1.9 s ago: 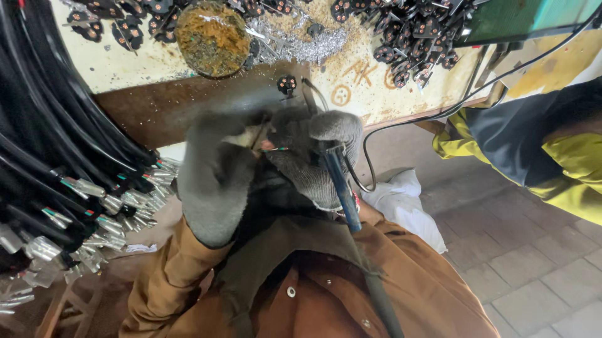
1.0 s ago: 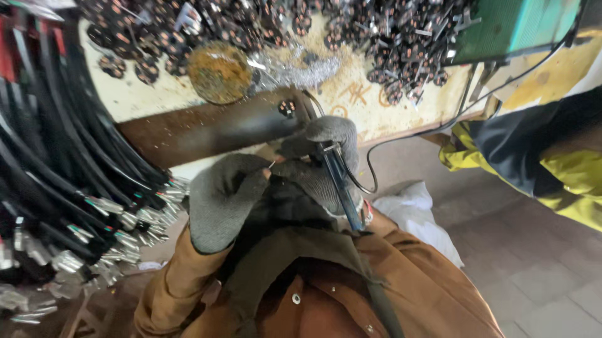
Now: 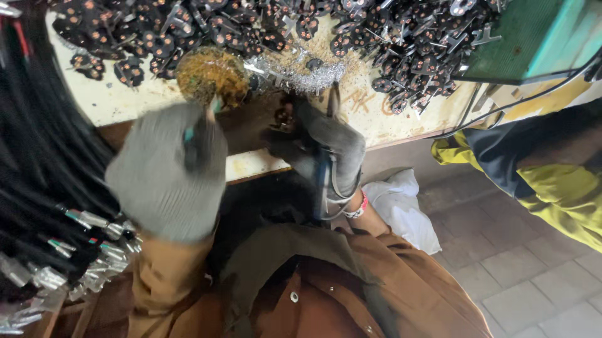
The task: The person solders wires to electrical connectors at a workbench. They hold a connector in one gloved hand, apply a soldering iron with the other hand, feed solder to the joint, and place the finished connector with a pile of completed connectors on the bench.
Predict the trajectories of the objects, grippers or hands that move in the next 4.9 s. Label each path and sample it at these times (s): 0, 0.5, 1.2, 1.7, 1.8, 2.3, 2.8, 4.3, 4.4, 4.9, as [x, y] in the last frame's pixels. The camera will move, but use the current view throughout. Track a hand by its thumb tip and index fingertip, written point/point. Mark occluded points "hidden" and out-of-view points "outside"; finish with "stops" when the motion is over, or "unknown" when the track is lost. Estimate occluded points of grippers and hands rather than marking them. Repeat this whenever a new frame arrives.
blue-handled soldering iron: [325, 160] [319, 167] [314, 192] [314, 185] [314, 184] [320, 190] [313, 187] [315, 153] [301, 154] [312, 182]
round black plug connector: [283, 115] [262, 128] [263, 129] [261, 126] [261, 125] [265, 130] [264, 130] hidden hidden [255, 138]
cable with red and green wires: [213, 111] [252, 134] hidden hidden hidden hidden hidden hidden hidden [254, 146]
left hand: [202, 126]/[195, 121] [251, 152]/[253, 133] [259, 151]/[259, 137] [261, 152]/[259, 136] [260, 151]/[258, 137] [262, 149]/[259, 143] [265, 149]/[260, 140] [259, 156]/[256, 154] [258, 151]/[253, 143] [250, 153]/[245, 150]
right hand: [282, 144]/[298, 110] [281, 170]/[296, 149] [290, 187]/[297, 182] [286, 177]/[294, 162] [287, 174]/[295, 159] [297, 183]/[300, 177] [289, 179]/[295, 176] [281, 138]/[295, 130] [282, 145]/[292, 125] [271, 166]/[280, 148]

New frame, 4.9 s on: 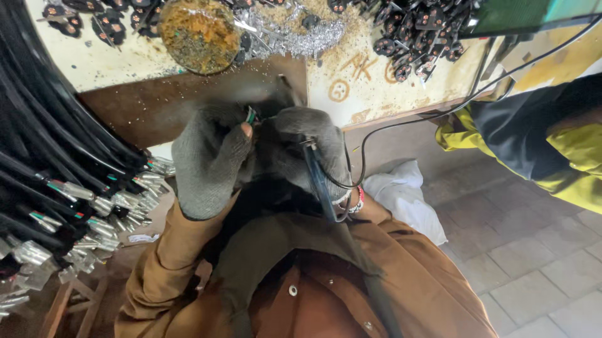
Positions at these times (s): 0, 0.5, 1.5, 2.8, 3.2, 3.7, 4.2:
blue-handled soldering iron: [312, 160] [322, 147] [325, 139] [326, 130] [336, 134] [365, 151] [362, 127]
round black plug connector: [250, 113] [252, 95] [257, 99] [255, 93] [260, 92] [190, 88] outside
cable with red and green wires: [250, 122] [259, 121] [268, 120] [266, 117] [272, 117] [203, 115] [160, 25]
left hand: [246, 129]/[241, 125] [252, 125]/[251, 120] [263, 124]/[261, 119] [258, 122]/[256, 114] [266, 121]/[265, 112] [207, 128]/[192, 115] [174, 75]/[164, 59]
right hand: [269, 145]/[277, 123] [263, 140]/[277, 125] [275, 130]/[279, 107] [276, 133]/[282, 105] [287, 119]/[289, 108] [319, 123]/[325, 104] [328, 110]/[332, 85]

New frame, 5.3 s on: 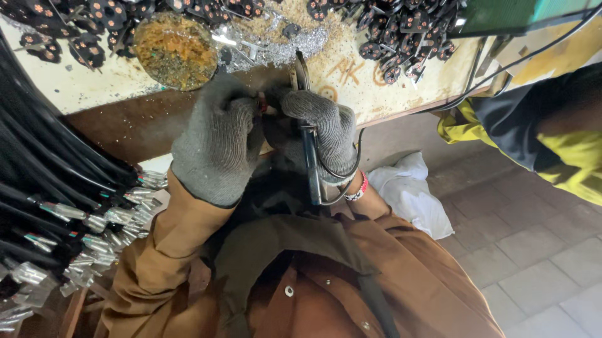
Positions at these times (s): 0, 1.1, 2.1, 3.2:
blue-handled soldering iron: [309, 136] [322, 164] [322, 164] [318, 67]
round black plug connector: [266, 101] [261, 109] [262, 109] [233, 116]
cable with red and green wires: [261, 108] [257, 115] [258, 114] [229, 126]
left hand: [257, 122]/[252, 101] [262, 133]/[256, 116] [258, 130]/[256, 114] [232, 133]/[228, 121]
right hand: [271, 128]/[292, 104] [297, 143]/[295, 138] [294, 158]/[297, 155] [296, 40]/[313, 38]

